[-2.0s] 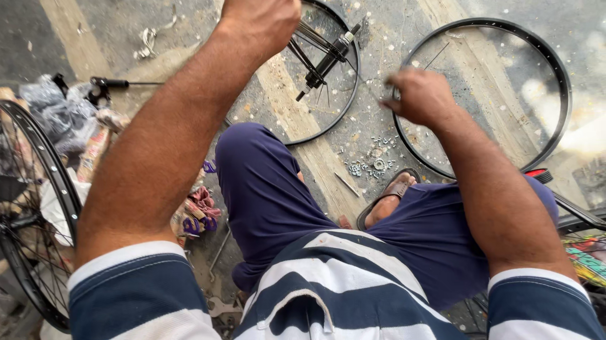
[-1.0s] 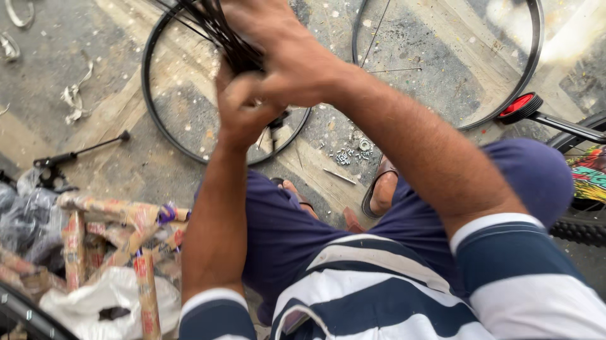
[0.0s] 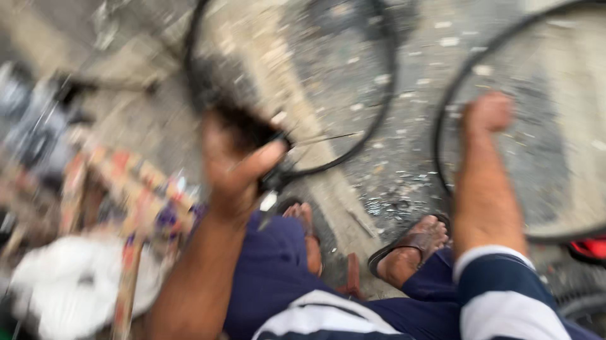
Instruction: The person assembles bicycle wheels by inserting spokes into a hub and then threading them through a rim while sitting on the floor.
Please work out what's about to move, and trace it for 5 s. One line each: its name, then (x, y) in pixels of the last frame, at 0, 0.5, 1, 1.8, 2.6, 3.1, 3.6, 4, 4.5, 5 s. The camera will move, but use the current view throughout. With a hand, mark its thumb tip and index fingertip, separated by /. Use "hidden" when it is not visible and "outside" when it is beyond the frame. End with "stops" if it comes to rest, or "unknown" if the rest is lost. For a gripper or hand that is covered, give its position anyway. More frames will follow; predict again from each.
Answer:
black wheel hub with spokes: (273, 168) (282, 145) (291, 145) (299, 151) (310, 176) (301, 194) (331, 176) (339, 177) (333, 181) (338, 180)
pair of loose black spokes: (515, 114) (533, 130) (595, 198) outside outside outside outside outside (340, 294) (340, 278)
left hand: (274, 153)/(248, 109) (283, 110)/(258, 83) (272, 120)/(272, 74) (272, 125)/(288, 72) (298, 160)/(314, 98) (286, 181)/(303, 108) (333, 158)/(337, 98) (345, 160)/(350, 97) (346, 169)/(353, 108) (348, 157)/(345, 105)
right hand: (487, 96)/(494, 97) (520, 124)/(522, 121) (588, 146)/(569, 137) (504, 206)/(508, 194) (506, 189)/(503, 178) (486, 201)/(509, 172) (487, 196)/(481, 174) (470, 179)/(478, 160) (432, 165)/(434, 158) (409, 132)/(422, 130)

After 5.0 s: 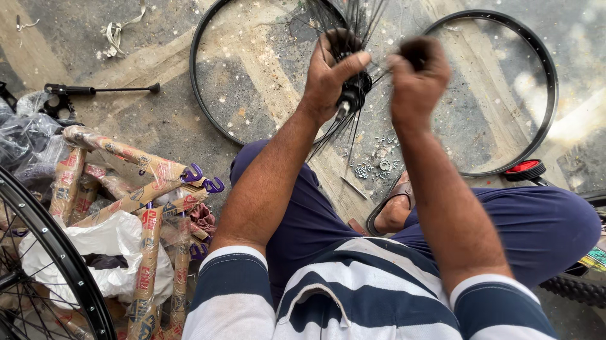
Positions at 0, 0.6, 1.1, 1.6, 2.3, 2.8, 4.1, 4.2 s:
black wheel hub with spokes: (352, 93) (347, 90) (360, 110) (357, 109) (355, 107) (355, 108) (364, 116) (363, 116)
pair of loose black spokes: (393, 71) (424, 97) (408, 82) (390, 66) (482, 84) (457, 122) (429, 89) (434, 83)
left hand: (364, 59)/(351, 39) (354, 56)/(341, 41) (376, 82)/(370, 48) (376, 78)/(364, 57) (367, 67)/(350, 50) (370, 68)/(351, 47) (384, 89)/(373, 39) (384, 90)/(372, 41)
right hand: (393, 54)/(402, 47) (403, 115)/(386, 124) (374, 34)/(363, 40) (378, 82)/(377, 85) (424, 105)/(428, 103) (396, 104)/(401, 100) (400, 89)/(404, 83) (392, 91)/(406, 77)

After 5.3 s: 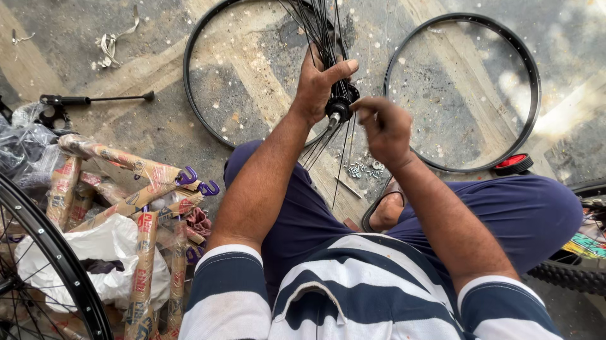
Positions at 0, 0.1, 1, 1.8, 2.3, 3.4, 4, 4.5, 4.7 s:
black wheel hub with spokes: (342, 102) (341, 102) (336, 84) (324, 91) (324, 89) (332, 91) (337, 103) (316, 101) (313, 89)
left hand: (352, 64)/(339, 45) (350, 66)/(339, 43) (316, 53)/(271, 35) (293, 45)/(286, 40) (296, 44)/(285, 39) (302, 46)/(295, 42) (321, 53)/(316, 43) (265, 51)/(264, 43) (292, 67)/(270, 37)
right hand: (365, 105)/(362, 101) (383, 91)/(379, 89) (335, 77)/(355, 67) (473, 101)/(479, 86) (473, 118)/(439, 126) (354, 102)/(367, 71) (352, 59)/(357, 32) (320, 39)/(311, 43) (319, 32)/(311, 38)

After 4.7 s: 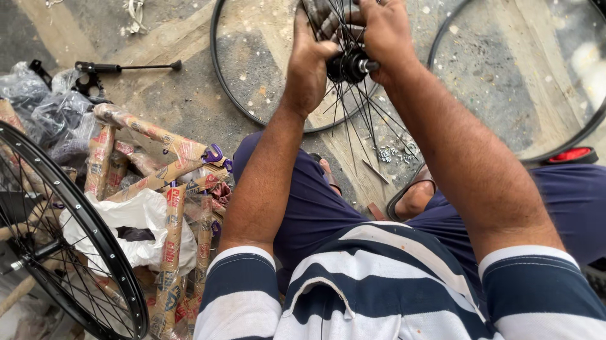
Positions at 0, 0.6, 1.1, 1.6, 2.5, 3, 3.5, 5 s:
black wheel hub with spokes: (347, 66) (294, 88) (291, 79) (276, 71) (327, 59) (329, 57) (329, 72) (382, 10)
single black spoke: hidden (346, 41) (346, 41) (359, 46) (421, 66) hidden hidden hidden
left hand: (325, 42)/(303, 2) (295, 42)/(267, 15) (285, 42)/(248, 16) (254, 27)/(229, 20) outside/(264, 9) outside/(270, 6) (322, 23)/outside outside
right hand: outside/(350, 4) (304, 81)/(304, 64) (350, 77)/(337, 65) (366, 45)/(360, 42) (379, 66)/(383, 59) (348, 61)/(340, 53) (370, 41)/(354, 14) (404, 96)/(405, 94)

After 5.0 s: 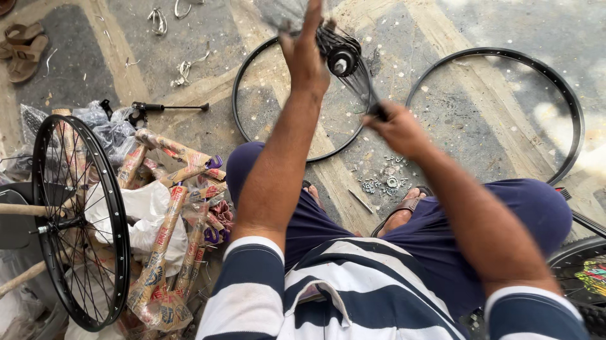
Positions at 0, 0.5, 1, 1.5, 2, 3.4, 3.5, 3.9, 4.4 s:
black wheel hub with spokes: (342, 59) (428, 73) (450, 67) (363, 78) (337, 120) (325, 115) (322, 110) (306, 97) (285, 117)
left hand: (322, 13)/(289, 12) (412, 227)/(416, 196) (386, 184)/(384, 151) (425, 103)/(416, 63) (351, 59)/(356, 66) (313, 59)/(323, 79) (310, 61)/(321, 75) (281, 62)/(291, 52) (254, 76)/(260, 90)
right hand: (365, 121)/(369, 122) (483, 36)/(501, 38) (496, 44)/(506, 36) (441, 64)/(439, 48) (399, 108)/(405, 73) (349, 105)/(310, 121) (349, 114)/(307, 132) (317, 158)/(317, 158) (318, 160)/(325, 158)

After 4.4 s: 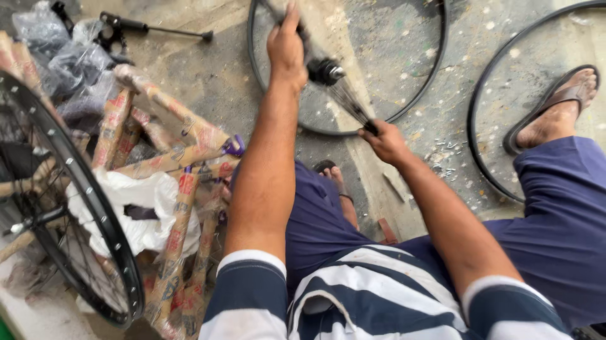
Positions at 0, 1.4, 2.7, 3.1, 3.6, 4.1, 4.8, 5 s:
black wheel hub with spokes: (324, 72) (357, 46) (365, 67) (368, 64) (370, 62) (369, 63) (369, 61) (364, 67)
left hand: (290, 7)/(296, 27) (363, 119)/(340, 98) (359, 119)/(346, 107) (355, 125)/(346, 111) (375, 112)/(347, 101) (362, 113)/(344, 100) (364, 104)/(351, 93) (373, 103)/(367, 106)
right hand: (356, 132)/(363, 128) (360, 115)/(344, 114) (379, 79)/(383, 75) (354, 90)/(345, 79) (374, 75)/(376, 71) (369, 79)/(370, 74) (373, 95)/(369, 98) (363, 128)/(357, 131)

